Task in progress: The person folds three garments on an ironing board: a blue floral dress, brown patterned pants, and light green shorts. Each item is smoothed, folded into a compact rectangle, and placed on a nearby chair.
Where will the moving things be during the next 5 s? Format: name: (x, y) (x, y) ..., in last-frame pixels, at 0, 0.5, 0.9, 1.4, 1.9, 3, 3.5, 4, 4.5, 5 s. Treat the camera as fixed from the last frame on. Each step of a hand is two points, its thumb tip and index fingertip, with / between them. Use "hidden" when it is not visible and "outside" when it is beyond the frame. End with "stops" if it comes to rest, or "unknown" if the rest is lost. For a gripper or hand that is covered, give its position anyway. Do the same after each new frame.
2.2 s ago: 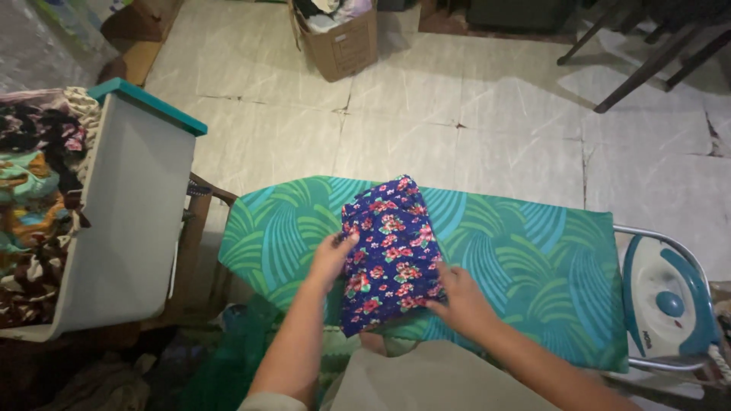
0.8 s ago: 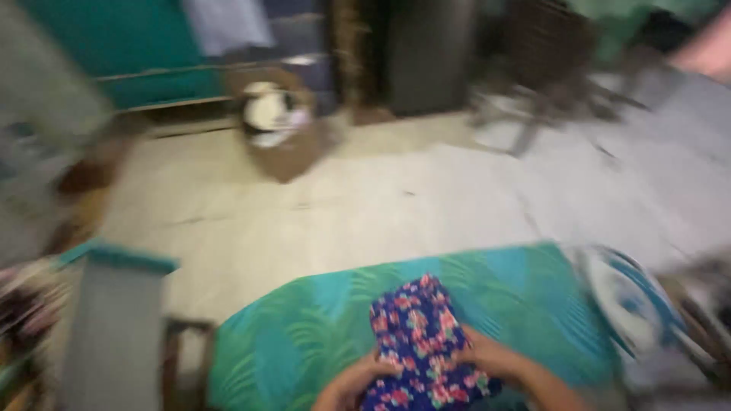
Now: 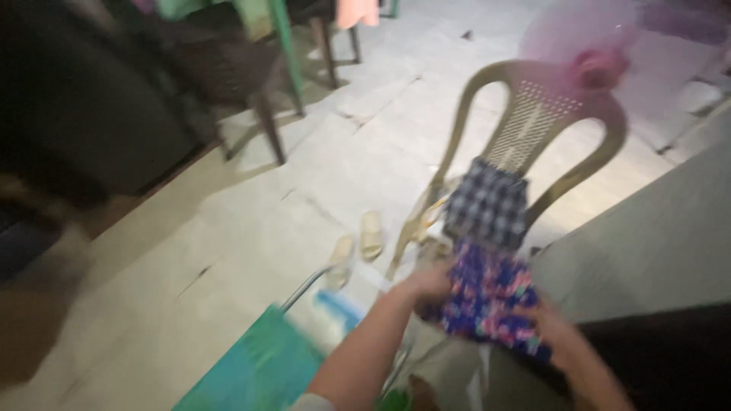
blue floral dress: (489, 299) (498, 211) (480, 213) (482, 208) (480, 204) (435, 247) hidden hidden hidden hidden
left hand: (449, 256)/(448, 222) (461, 212)/(464, 189) (450, 249)/(456, 230) (441, 245)/(443, 235) (437, 229)/(439, 220) outside outside outside outside outside
right hand: (514, 307)/(514, 289) (512, 231)/(529, 220) (481, 252)/(497, 232) (471, 244)/(482, 216) (474, 238)/(487, 214) (222, 351)/(208, 298) outside outside outside outside

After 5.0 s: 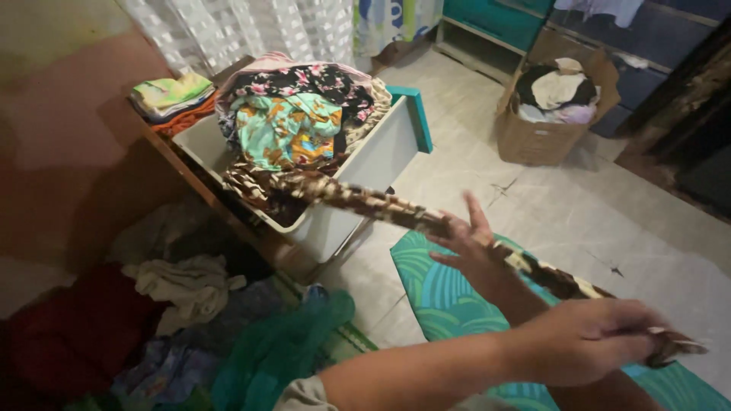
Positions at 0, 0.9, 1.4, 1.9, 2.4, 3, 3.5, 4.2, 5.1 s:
brown patterned pants: (394, 211) (508, 291) (546, 364) (553, 371) (613, 368) outside outside outside outside
left hand: (618, 325)/(626, 318) (491, 294)/(503, 292) (527, 315)/(502, 321) (564, 343)/(564, 325) (630, 268)/(638, 274) outside (635, 152)/(648, 92) (664, 132)/(676, 136) outside
right hand: (441, 245)/(436, 234) outside (613, 405)/(626, 397) (555, 410)/(548, 395) (608, 344)/(591, 346) outside outside outside outside

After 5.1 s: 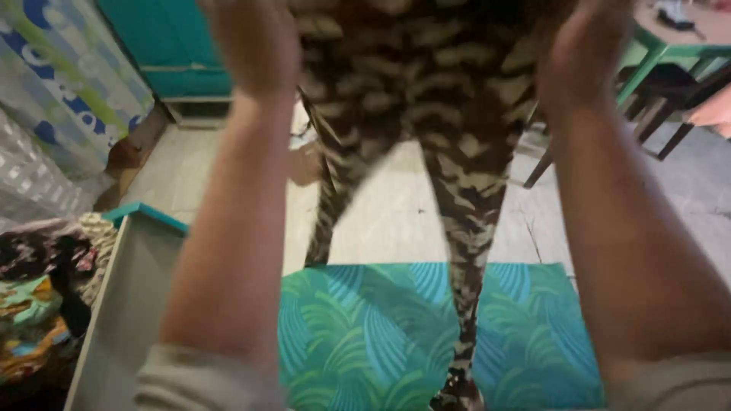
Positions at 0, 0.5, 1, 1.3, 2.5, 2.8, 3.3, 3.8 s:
brown patterned pants: (417, 103) (397, 245) (395, 326) (410, 218) (415, 196) (416, 195) (411, 187) (414, 170)
left hand: (267, 0)/outside (294, 183)/(280, 172) (384, 372)/(374, 367) (383, 210)/(384, 206) (322, 134)/(322, 121) (327, 134)/(322, 116) (305, 125)/(315, 123) (317, 128)/(320, 92)
right hand: (549, 34)/(542, 25) (479, 153)/(471, 149) (423, 381)/(425, 355) (447, 198)/(447, 188) (522, 140)/(517, 128) (510, 143)/(503, 133) (507, 139)/(498, 129) (525, 131)/(520, 112)

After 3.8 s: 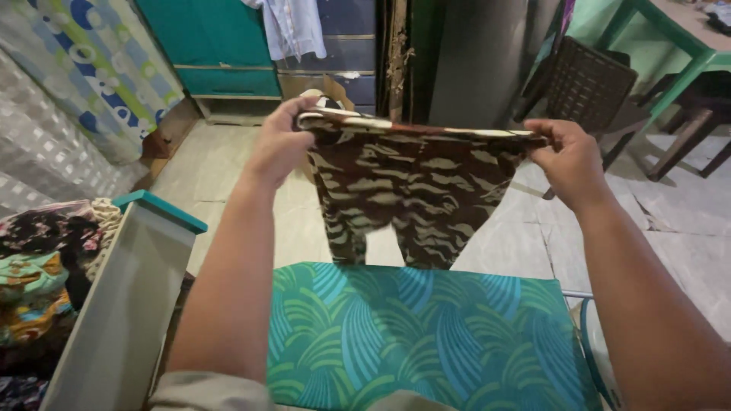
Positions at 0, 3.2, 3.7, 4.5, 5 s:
brown patterned pants: (411, 183) (365, 196) (345, 331) (353, 335) (344, 362)
left hand: (315, 135)/(320, 99) outside/(21, 94) (168, 368)/(163, 368) (174, 344)/(170, 348) (164, 332)/(154, 335)
right hand: (532, 149)/(527, 128) (573, 260)/(556, 247) (486, 347)/(482, 327) (536, 332)/(536, 333) outside

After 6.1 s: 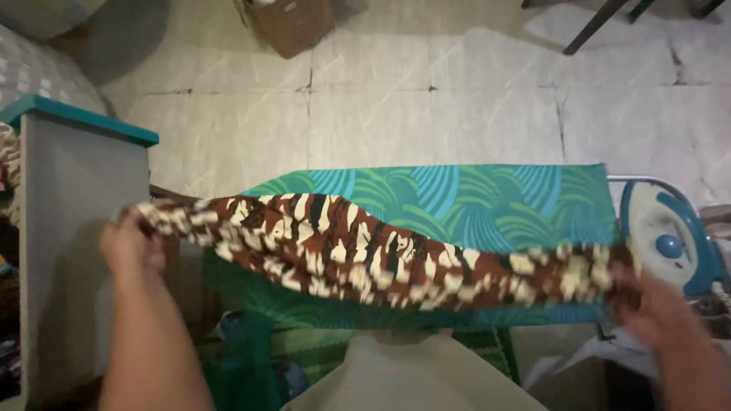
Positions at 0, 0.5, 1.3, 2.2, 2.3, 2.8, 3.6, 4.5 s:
brown patterned pants: (365, 260) (357, 202) (364, 252) (355, 240) (353, 242) (354, 240) (358, 234) (375, 245)
left hand: (136, 212)/(137, 217) (91, 246)/(110, 236) (427, 275)/(429, 266) (472, 209)/(478, 202) (501, 222)/(501, 221) (487, 247)/(487, 236) (276, 203)/(276, 185) (299, 194)/(297, 181)
right hand: (625, 275)/(615, 267) (630, 215)/(631, 225) (562, 267)/(564, 256) (534, 216)/(536, 216) (537, 218)/(539, 213) (524, 230)/(542, 212) (518, 236)/(549, 237) (563, 241)/(582, 249)

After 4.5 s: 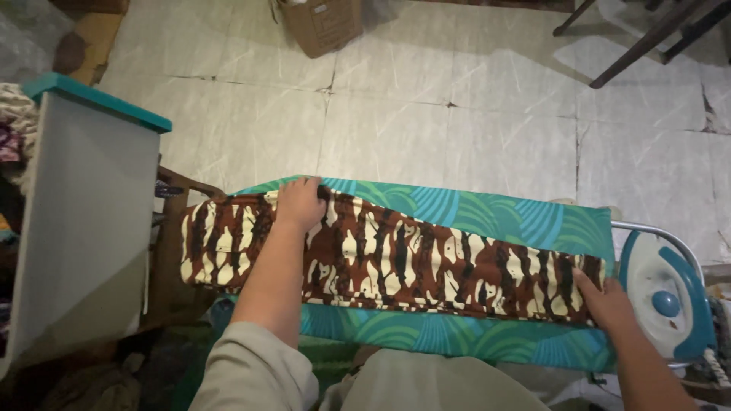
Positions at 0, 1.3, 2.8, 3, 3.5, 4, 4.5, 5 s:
brown patterned pants: (388, 257) (359, 263) (336, 257) (344, 254) (407, 263) (358, 261) (357, 272) (430, 275)
left hand: (317, 198)/(317, 184) (322, 254)/(328, 230) (384, 277)/(377, 239) (404, 277)/(392, 240) (479, 279)/(467, 247) (337, 247)/(339, 231) (333, 258)/(328, 235) (430, 264)/(431, 256)
right hand: (579, 273)/(598, 283) (503, 256)/(516, 242) (468, 259)/(472, 254) (483, 260)/(485, 253) (544, 264)/(546, 257) (414, 276)/(409, 257) (405, 266)/(400, 256) (576, 284)/(573, 268)

